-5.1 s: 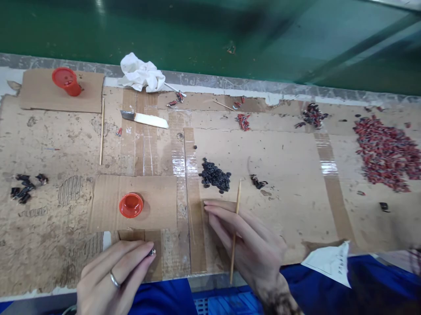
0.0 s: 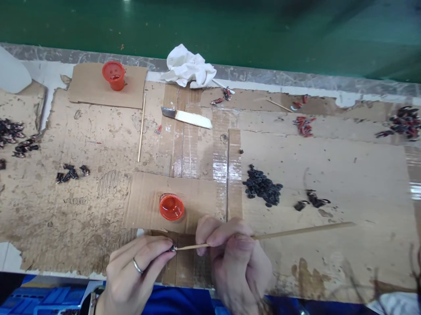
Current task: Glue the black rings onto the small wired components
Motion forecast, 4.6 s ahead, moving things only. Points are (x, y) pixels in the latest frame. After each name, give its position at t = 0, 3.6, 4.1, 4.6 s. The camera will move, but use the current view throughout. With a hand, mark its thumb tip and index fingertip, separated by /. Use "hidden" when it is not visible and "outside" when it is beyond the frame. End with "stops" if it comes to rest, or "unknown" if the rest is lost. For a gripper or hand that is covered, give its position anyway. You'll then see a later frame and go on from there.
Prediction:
long wooden glue stick: (266, 236) (293, 243) (292, 247) (291, 287)
small black wired component: (172, 249) hidden hidden (224, 280)
small black ring: hidden (255, 207) (261, 209) (230, 265)
right hand: (235, 233)/(210, 251) (263, 215)/(278, 241) (271, 217)/(276, 239) (241, 258)/(274, 299)

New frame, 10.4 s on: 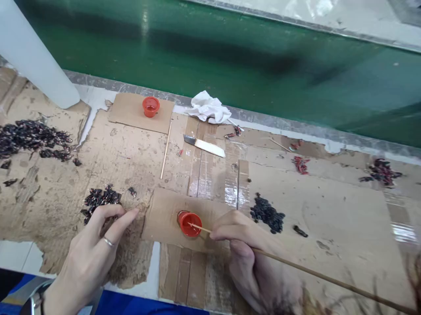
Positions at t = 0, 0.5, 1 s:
long wooden glue stick: (299, 267) (289, 262) (294, 241)
right hand: (242, 236)/(214, 240) (227, 232)/(205, 243) (287, 237)/(245, 247)

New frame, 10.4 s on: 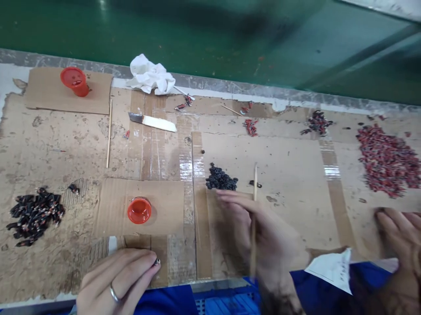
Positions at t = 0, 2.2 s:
long wooden glue stick: (254, 221) (226, 263)
right hand: (228, 202)/(217, 200) (185, 290)/(181, 285)

